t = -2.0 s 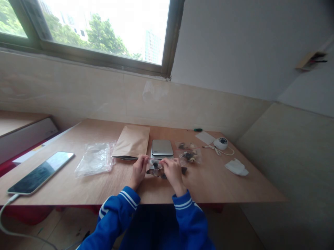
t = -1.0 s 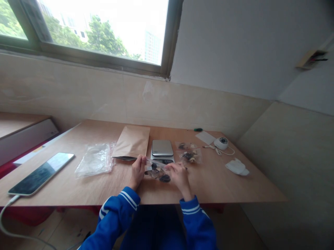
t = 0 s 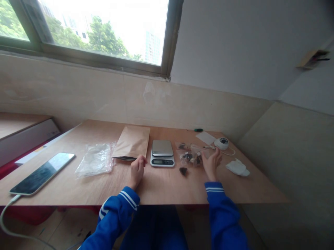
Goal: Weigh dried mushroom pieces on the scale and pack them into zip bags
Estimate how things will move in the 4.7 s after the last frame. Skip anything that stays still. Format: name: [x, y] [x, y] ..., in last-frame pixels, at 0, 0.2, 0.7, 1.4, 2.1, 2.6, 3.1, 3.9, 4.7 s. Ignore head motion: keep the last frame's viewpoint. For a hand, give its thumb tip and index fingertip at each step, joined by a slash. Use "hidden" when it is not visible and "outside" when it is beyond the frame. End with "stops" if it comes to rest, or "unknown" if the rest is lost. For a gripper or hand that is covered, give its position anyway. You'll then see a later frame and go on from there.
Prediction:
dark dried mushroom piece: [183, 171] [183, 171] [183, 170] [166, 151] stops
brown kraft paper pouch: [132, 143] [132, 143] [132, 143] [132, 143] [133, 141] [137, 147] [139, 147] [139, 146] [137, 141]
left hand: [142, 157]/[145, 165] [142, 158]/[145, 165] [142, 158]/[145, 166] [144, 159]/[146, 166] [124, 154]/[127, 150] [132, 149]/[134, 147] [138, 158]/[140, 155] [135, 154]/[138, 148] [128, 149]/[132, 145]
right hand: [202, 150]/[212, 147] [195, 155]/[199, 151] [183, 168]/[182, 164] [169, 154]/[170, 148] [168, 171]/[162, 164] [136, 170]/[134, 170] unknown

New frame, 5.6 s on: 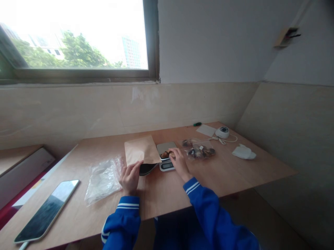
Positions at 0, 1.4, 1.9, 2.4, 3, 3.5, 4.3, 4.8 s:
pale dried mushroom piece: hidden hidden hidden hidden [151, 175] [160, 149] stops
right hand: [172, 156]/[168, 150] [151, 178]/[143, 177] [138, 170]/[134, 168] unknown

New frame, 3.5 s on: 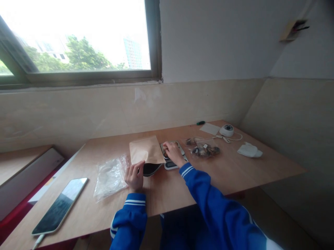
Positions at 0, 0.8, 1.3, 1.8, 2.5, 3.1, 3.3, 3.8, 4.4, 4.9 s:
right hand: [167, 149]/[163, 147] [168, 152]/[164, 149] [156, 179]/[148, 178] [145, 166]/[142, 164] [174, 163]/[173, 160] [183, 153]/[179, 152] [186, 155]/[180, 154] [150, 173]/[145, 169] [150, 169]/[148, 170] [153, 171]/[150, 170]

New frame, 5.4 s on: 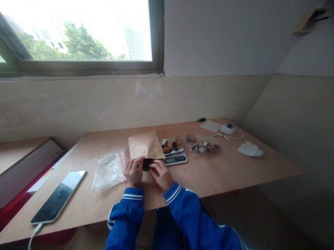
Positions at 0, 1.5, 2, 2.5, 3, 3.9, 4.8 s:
small clear zip bag: hidden hidden hidden hidden hidden [112, 169] [142, 150]
left hand: [142, 160]/[143, 157] [142, 159]/[143, 157] [142, 159]/[143, 156] [143, 159]/[144, 157] [142, 157]/[142, 155] [126, 164]/[123, 165] [147, 162]/[149, 159]
right hand: [152, 168]/[148, 166] [180, 152]/[176, 151] [162, 173]/[154, 169] [148, 166]/[144, 164] [148, 166]/[143, 159] [147, 169]/[143, 173] [151, 161]/[147, 157]

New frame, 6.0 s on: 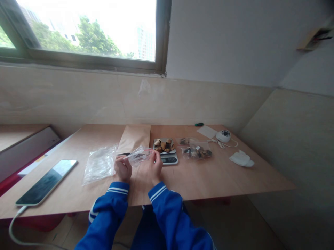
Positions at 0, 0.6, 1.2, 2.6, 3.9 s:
handful of brown dried mushrooms: [160, 148] [160, 148] [160, 148] [159, 149] [144, 150]
left hand: [125, 158]/[125, 159] [129, 159]/[129, 159] [130, 158]/[131, 158] [133, 156]/[132, 157] [134, 157]/[134, 157]
right hand: [155, 153]/[151, 152] [167, 150]/[167, 147] [165, 143]/[164, 141] [162, 151]/[160, 143] [140, 151]/[141, 145]

